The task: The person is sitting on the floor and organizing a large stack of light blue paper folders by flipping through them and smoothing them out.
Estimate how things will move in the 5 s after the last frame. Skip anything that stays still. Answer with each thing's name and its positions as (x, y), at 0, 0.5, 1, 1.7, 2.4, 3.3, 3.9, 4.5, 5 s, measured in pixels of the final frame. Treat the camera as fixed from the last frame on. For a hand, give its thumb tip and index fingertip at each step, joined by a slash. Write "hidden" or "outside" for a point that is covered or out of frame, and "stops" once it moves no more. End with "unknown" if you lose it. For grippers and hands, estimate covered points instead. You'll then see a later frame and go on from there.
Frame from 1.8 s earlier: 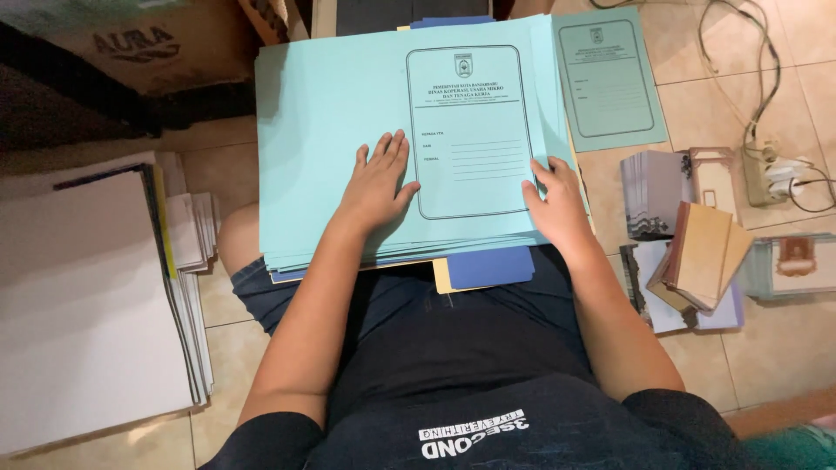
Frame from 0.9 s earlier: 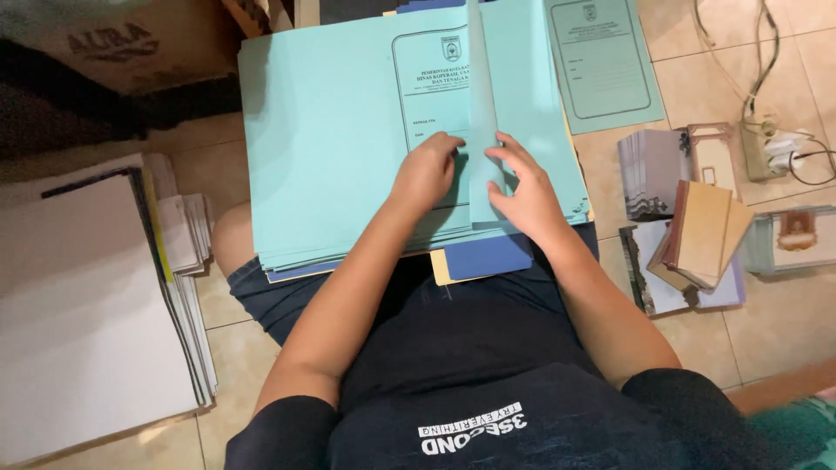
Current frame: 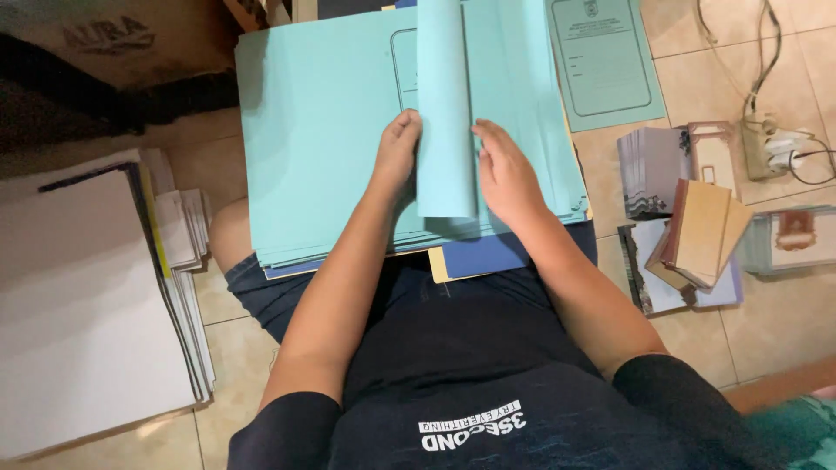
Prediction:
light blue paper folder: (464, 115) (411, 126) (414, 130) (412, 130) (408, 128) (405, 135) (398, 127) stops
left hand: (413, 122)/(423, 133) (230, 154)/(220, 141) (419, 121)/(417, 96) (420, 123)/(416, 96) (422, 123)/(417, 97) (421, 124)/(420, 96) (447, 139)/(424, 91) stops
right hand: (482, 155)/(476, 131) (455, 165)/(471, 132) (515, 179)/(508, 143) (540, 197)/(541, 182) (561, 187)/(561, 190) (577, 197)/(584, 189) (490, 107)/(520, 69) (481, 142)/(512, 103) (491, 108)/(510, 70)

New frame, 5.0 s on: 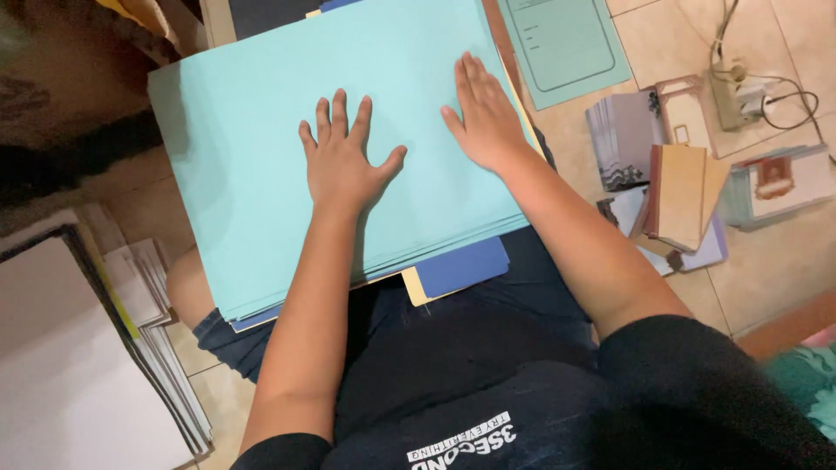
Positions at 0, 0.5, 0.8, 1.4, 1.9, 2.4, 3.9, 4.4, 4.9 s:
left hand: (402, 149)/(366, 102) (403, 145)/(362, 99) (350, 59)/(313, 31) (348, 93)/(325, 60) (345, 91)/(321, 56) (349, 95)/(324, 59) (355, 103)/(335, 68) (354, 103)/(338, 66) (353, 101)/(338, 62)
right hand: (444, 109)/(457, 63) (414, 51)/(440, 13) (421, 58)/(444, 20) (440, 147)/(467, 99) (442, 103)/(458, 56) (414, 44)/outside (456, 203)/(475, 149) (543, 113)/(547, 100) (560, 85)/(564, 93)

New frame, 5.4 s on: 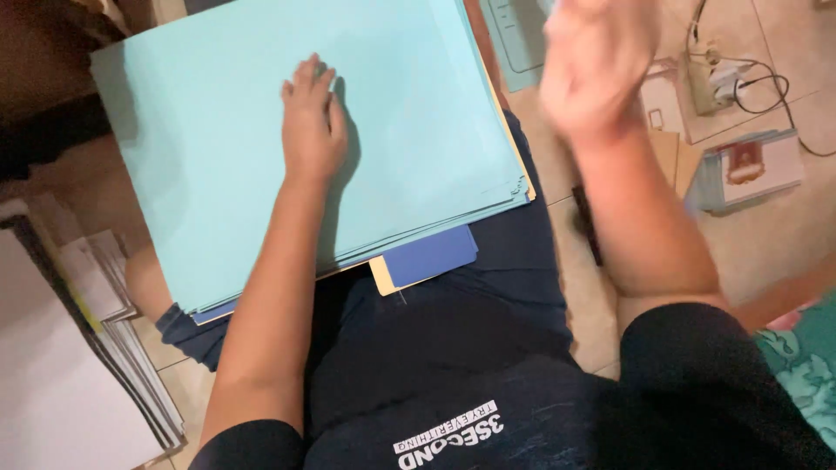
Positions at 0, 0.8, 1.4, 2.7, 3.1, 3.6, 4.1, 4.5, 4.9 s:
light blue paper folder: (483, 55) (322, 140) (340, 141) (298, 148) (321, 137) (321, 137) (310, 144) (309, 136) (309, 136)
left hand: (327, 109)/(334, 81) (303, 167)/(255, 110) (331, 206)/(300, 138) (37, 226)/(24, 184) (280, 86)/(276, 56) (308, 147)/(303, 112) (344, 125)/(316, 107) (348, 128)/(319, 91) (360, 125)/(317, 85)

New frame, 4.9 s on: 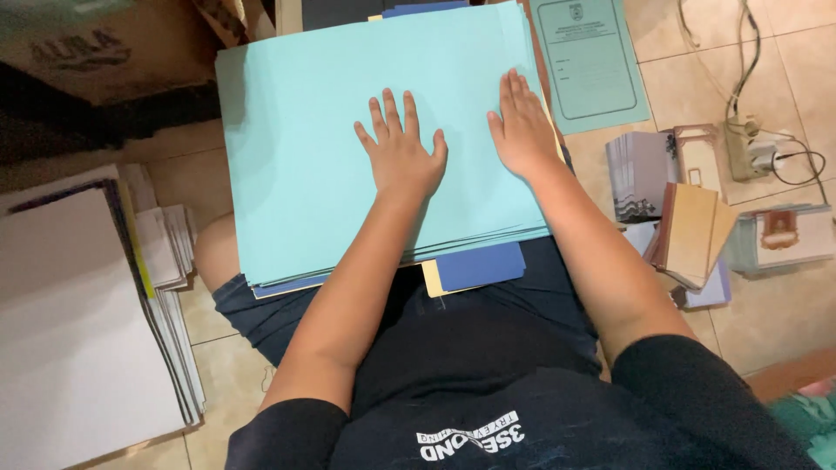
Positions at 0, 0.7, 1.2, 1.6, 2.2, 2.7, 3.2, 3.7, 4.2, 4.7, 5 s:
left hand: (439, 131)/(407, 92) (438, 131)/(407, 93) (353, 128)/(356, 104) (354, 129)/(349, 101) (389, 62)/(363, 31) (392, 70)/(363, 40) (432, 124)/(414, 88) (409, 92)/(382, 56) (413, 110)/(376, 82) (418, 113)/(378, 81) (418, 115)/(381, 81)
right hand: (492, 112)/(507, 76) (470, 48)/(491, 16) (386, 157)/(378, 117) (375, 94)/(366, 59) (457, 153)/(469, 109) (469, 105)/(494, 62) (451, 82)/(489, 38) (462, 133)/(493, 90) (492, 215)/(511, 166) (569, 120)/(578, 118) (558, 131)/(567, 125)

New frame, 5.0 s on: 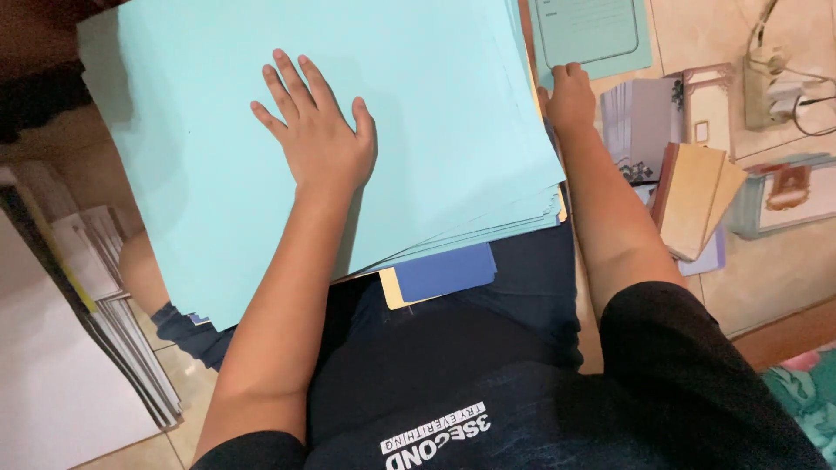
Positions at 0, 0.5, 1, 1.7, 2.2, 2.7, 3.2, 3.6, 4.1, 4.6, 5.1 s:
light blue paper folder: (324, 131) (332, 125) (333, 126) (331, 126) (147, 236) (147, 236) (147, 236) (147, 236) (147, 236) (147, 236) hidden
light blue paper folder: (590, 31) (580, 26) (574, 19) outside (356, 316) (322, 221) (374, 172) (377, 160) (388, 152) (313, 151) (323, 141)
left hand: (357, 103)/(303, 60) (216, 182)/(188, 166) (156, 194)/(129, 194) (123, 177)/(96, 165) (362, 191)/(374, 163) (322, 179)/(289, 124) (349, 208)/(322, 143) (350, 211)/(321, 139) (348, 209)/(321, 140) (99, 222)/(81, 167) (327, 124)/(315, 81)
right hand: (544, 87)/(554, 77) (556, 89)/(559, 91) (565, 78)/(570, 82) outside (371, 285)/(378, 277) (483, 172)/(505, 130) (505, 154)/(518, 114) (496, 158)/(513, 129) (523, 128)/(495, 102) (322, 206)/(312, 135) (384, 153)/(327, 129)

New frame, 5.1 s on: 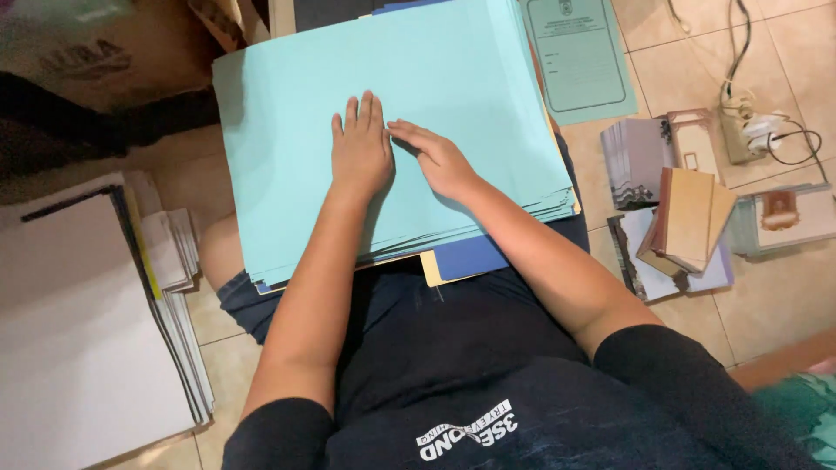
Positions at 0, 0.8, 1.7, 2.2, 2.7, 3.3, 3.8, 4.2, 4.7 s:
left hand: (384, 134)/(376, 105) (386, 123)/(375, 94) (388, 125)/(377, 96) (403, 128)/(378, 92) (401, 125)/(371, 88) (391, 123)/(368, 89) (339, 126)/(328, 89) (388, 120)/(372, 88) (401, 74)/(384, 38)
right hand: (427, 155)/(387, 133) (472, 168)/(463, 135) (506, 171)/(532, 148) (465, 93)/(492, 53) (482, 153)/(499, 110) (464, 109)/(479, 69) (353, 95)/(345, 59) (460, 89)/(480, 55) (461, 117)/(479, 80)

